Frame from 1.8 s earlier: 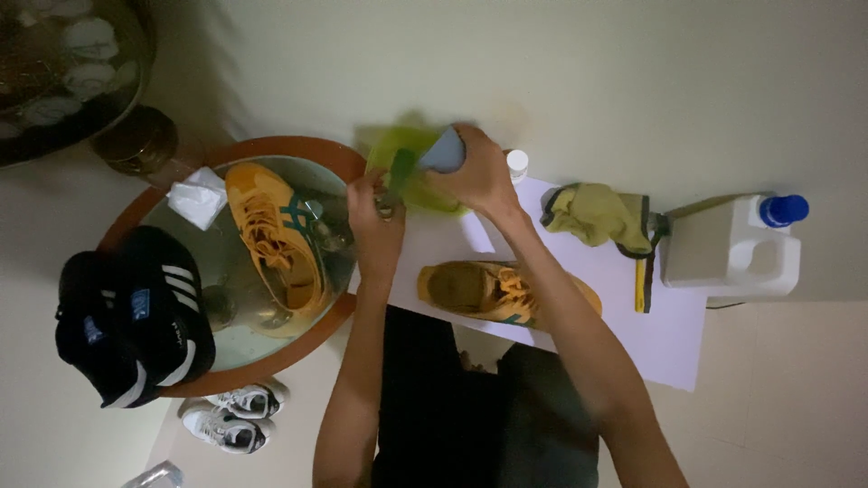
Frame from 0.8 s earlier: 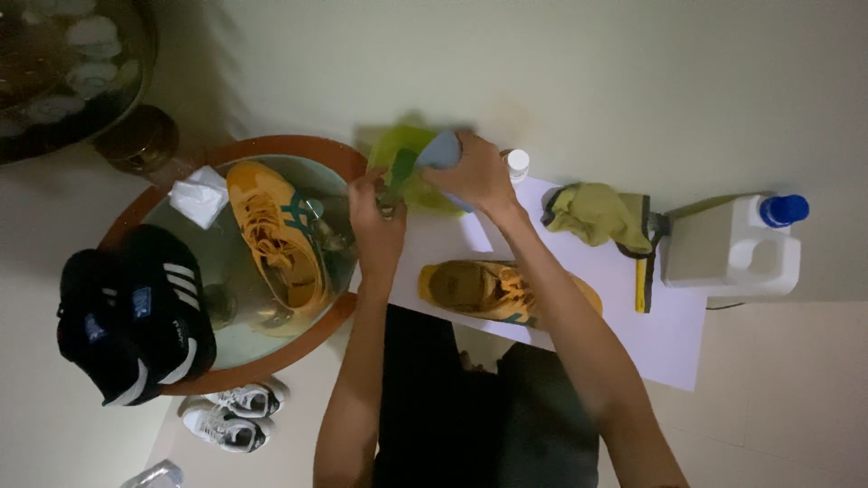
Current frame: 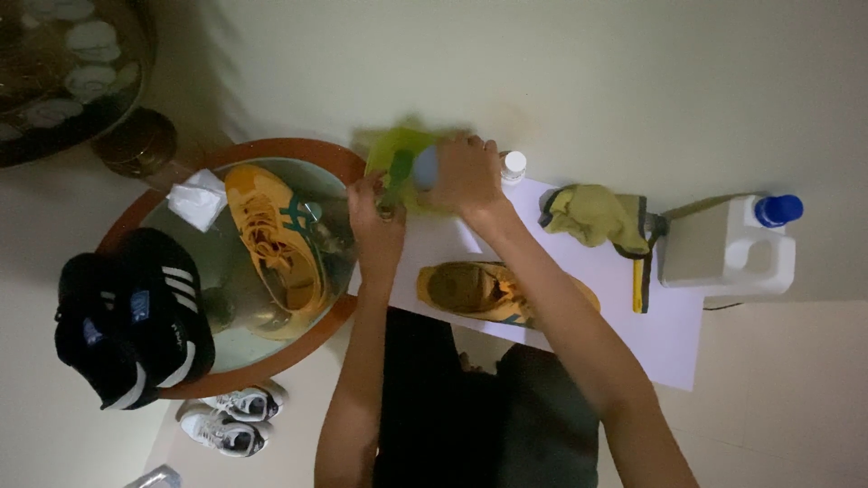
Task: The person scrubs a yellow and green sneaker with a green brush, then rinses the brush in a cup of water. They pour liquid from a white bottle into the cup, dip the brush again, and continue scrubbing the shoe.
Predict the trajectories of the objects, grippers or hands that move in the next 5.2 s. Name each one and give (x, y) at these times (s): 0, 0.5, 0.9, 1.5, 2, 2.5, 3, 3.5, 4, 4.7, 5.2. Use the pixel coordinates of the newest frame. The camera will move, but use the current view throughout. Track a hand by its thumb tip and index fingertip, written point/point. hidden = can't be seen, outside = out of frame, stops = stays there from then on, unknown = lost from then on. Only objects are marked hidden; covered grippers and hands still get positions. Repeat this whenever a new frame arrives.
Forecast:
blue plastic cup: (430, 168) (437, 149) (572, 182) (557, 186) (553, 183) (586, 183) stops
white plastic jug: (730, 245) (730, 245) (730, 245) (730, 245) (730, 245) (730, 245) (758, 258) (740, 248) (742, 248) (751, 251) (755, 252)
blue screw cap: (779, 210) (779, 210) (779, 210) (779, 210) (779, 210) (779, 210) (808, 217) (792, 214) (788, 215) (782, 208) (800, 193)
green scrub brush: (397, 176) (397, 175) (404, 174) (415, 179) stops
left hand: (394, 204)/(382, 172) (386, 191)/(374, 167) (401, 185)/(388, 167) (443, 188)/(454, 168) (449, 191)/(455, 171) (618, 211)/(622, 192) (823, 233)/(838, 205) (820, 230)/(826, 199) (813, 229)/(819, 202) (798, 222)/(787, 196) (840, 208)/(816, 184)
right hand: (416, 198)/(450, 158) (416, 179)/(442, 119) (547, 213)/(603, 154) (532, 205)/(585, 166) (533, 203)/(586, 164) (716, 249)/(786, 244) (800, 250)/(805, 266) (777, 249)/(778, 270) (775, 248)/(780, 264) (791, 249)/(788, 267) (797, 255)/(801, 274)

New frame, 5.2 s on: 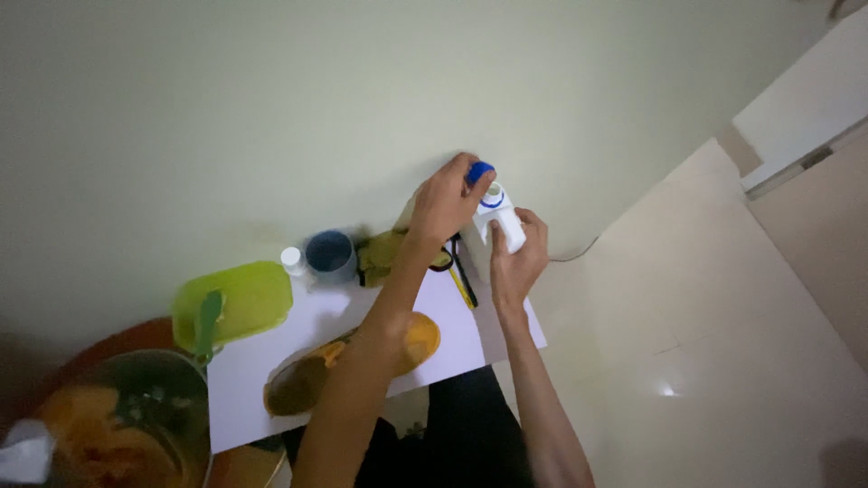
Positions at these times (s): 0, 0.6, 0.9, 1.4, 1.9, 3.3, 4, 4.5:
white plastic jug: (496, 222) (335, 276) (286, 293) (302, 288) (305, 290) (309, 283) stops
blue screw cap: (480, 174) (294, 278) (243, 315) (292, 315) (303, 318) (315, 316) stops
left hand: (490, 176)/(477, 166) (288, 279)/(297, 265) (229, 311)/(249, 302) (275, 311)/(297, 299) (283, 303)/(308, 289) (283, 328)/(320, 319) (287, 321)/(324, 305) (287, 320)/(320, 302)
right hand: (496, 218)/(509, 228) (317, 258)/(339, 243) (241, 276)/(262, 260) (235, 275)/(262, 255) (230, 287)/(253, 267) (232, 285)/(244, 272) (237, 280)/(242, 275) (235, 281)/(242, 279)

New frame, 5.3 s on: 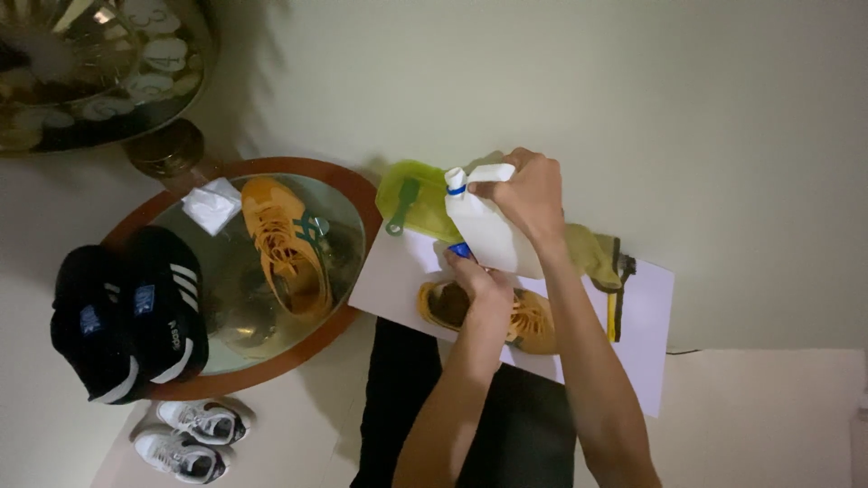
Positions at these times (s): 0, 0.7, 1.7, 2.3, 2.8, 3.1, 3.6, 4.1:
white plastic jug: (488, 225) (493, 222) (511, 228) (681, 276) (769, 314) (751, 304) (740, 301) (735, 300)
blue screw cap: (460, 249) (449, 239) (484, 173) (696, 220) (772, 270) (745, 262) (728, 264) hidden
left hand: (446, 239)/(471, 231) (436, 233)/(452, 230) (499, 181)/(487, 167) (681, 216)/(690, 165) (767, 269)/(769, 216) (746, 278)/(734, 247) (727, 276)/(721, 256) (718, 269)/(721, 257)
right hand: (474, 187)/(496, 177) (492, 183)/(516, 184) (506, 196)/(529, 203) (680, 255)/(691, 275) (752, 297)/(752, 325) (733, 288)/(737, 311) (721, 286)/(725, 306) (721, 286)/(720, 301)

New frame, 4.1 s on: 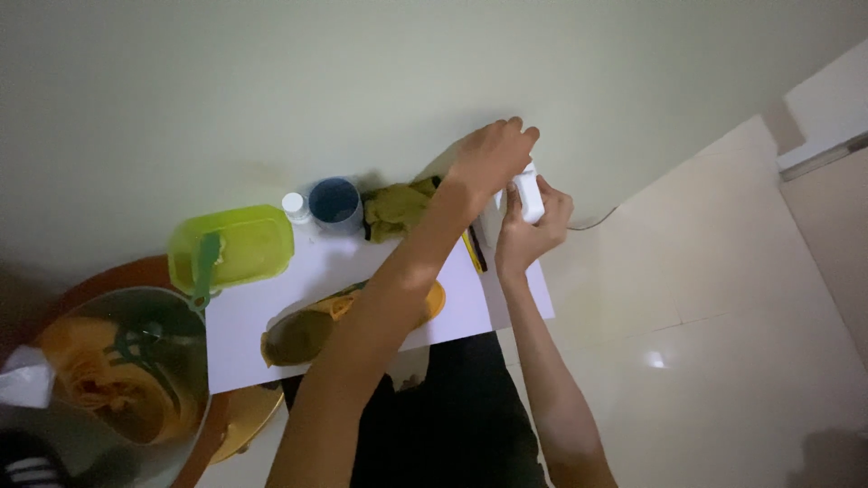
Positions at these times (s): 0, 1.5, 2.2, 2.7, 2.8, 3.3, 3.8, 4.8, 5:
white plastic jug: (518, 194) (481, 207) stops
green scrub brush: (205, 266) (187, 272) (235, 275) (172, 278) (176, 275) (240, 254) (213, 260) (242, 253) (221, 260)
yellow and green sneaker: (351, 321) (352, 324) (348, 322) (347, 323) (350, 321) (351, 321) (347, 295) (342, 288) (343, 287)
left hand: (523, 158)/(520, 146) (180, 294)/(168, 282) (222, 283)/(215, 273) (147, 281)/(142, 284) (155, 277)/(154, 282) (225, 251)/(221, 255) (194, 257)/(191, 263) (225, 253)/(224, 260) (201, 265)/(199, 270)
right hand: (515, 181)/(521, 196) (330, 317)/(318, 311) (350, 306)/(339, 298) (350, 305)/(341, 299) (351, 304)/(344, 297) (353, 301)/(348, 297) (355, 277)/(357, 285) (282, 289)/(282, 271) (286, 281)/(288, 273)

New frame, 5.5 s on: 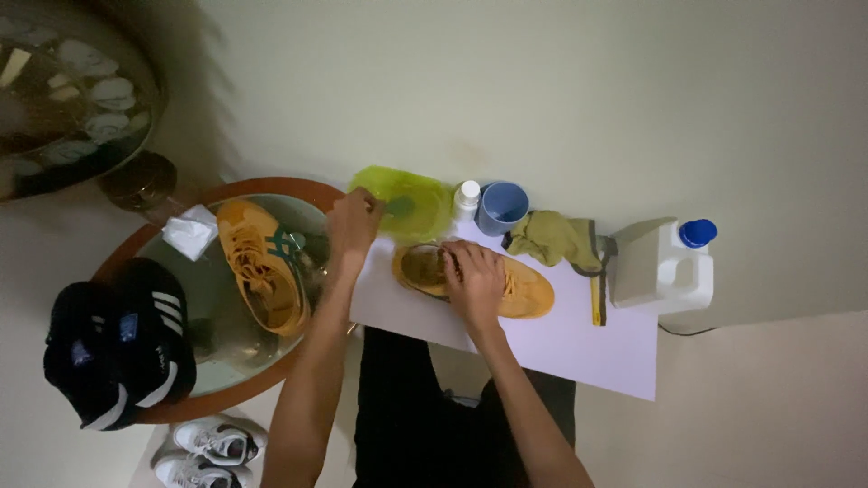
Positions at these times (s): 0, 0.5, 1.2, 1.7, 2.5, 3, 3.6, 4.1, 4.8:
green scrub brush: (389, 206) (392, 205) (396, 204) (388, 218) (399, 204) (393, 224) (380, 201) (398, 211) (386, 205)
left hand: (379, 203)/(372, 207) (382, 201)/(374, 206) (383, 197)/(377, 206) (380, 214)/(372, 214) (388, 201)/(380, 205) (385, 219)/(379, 217) (360, 198)/(359, 209) (379, 200)/(373, 212) (370, 218)/(361, 207)
right hand: (447, 252)/(444, 247) (448, 254)/(446, 248) (449, 254)/(445, 248) (447, 255)/(444, 247) (449, 254)/(448, 251) (448, 253)/(447, 249) (449, 252)/(449, 250) (448, 253)/(448, 252) (483, 316)/(500, 252)

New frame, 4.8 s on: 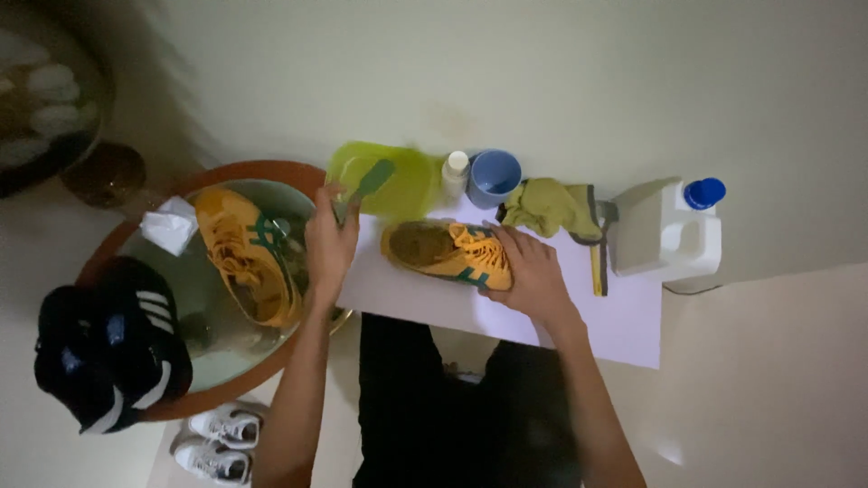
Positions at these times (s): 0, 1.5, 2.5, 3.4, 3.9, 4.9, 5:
green scrub brush: (366, 186) (407, 227) (488, 276) (504, 275) (514, 277) (492, 286) (515, 275)
left hand: (350, 201)/(340, 190) (396, 240)/(396, 246) (478, 287)/(475, 280) (496, 287)/(492, 281) (506, 284)/(499, 274) (480, 290)/(478, 277) (504, 282)/(501, 275)
right hand: (477, 295)/(492, 227) (504, 276)/(507, 237) (531, 270)/(528, 253) (533, 276)/(532, 264) (532, 282)/(535, 268) (534, 285)/(537, 270) (530, 289)/(535, 276)

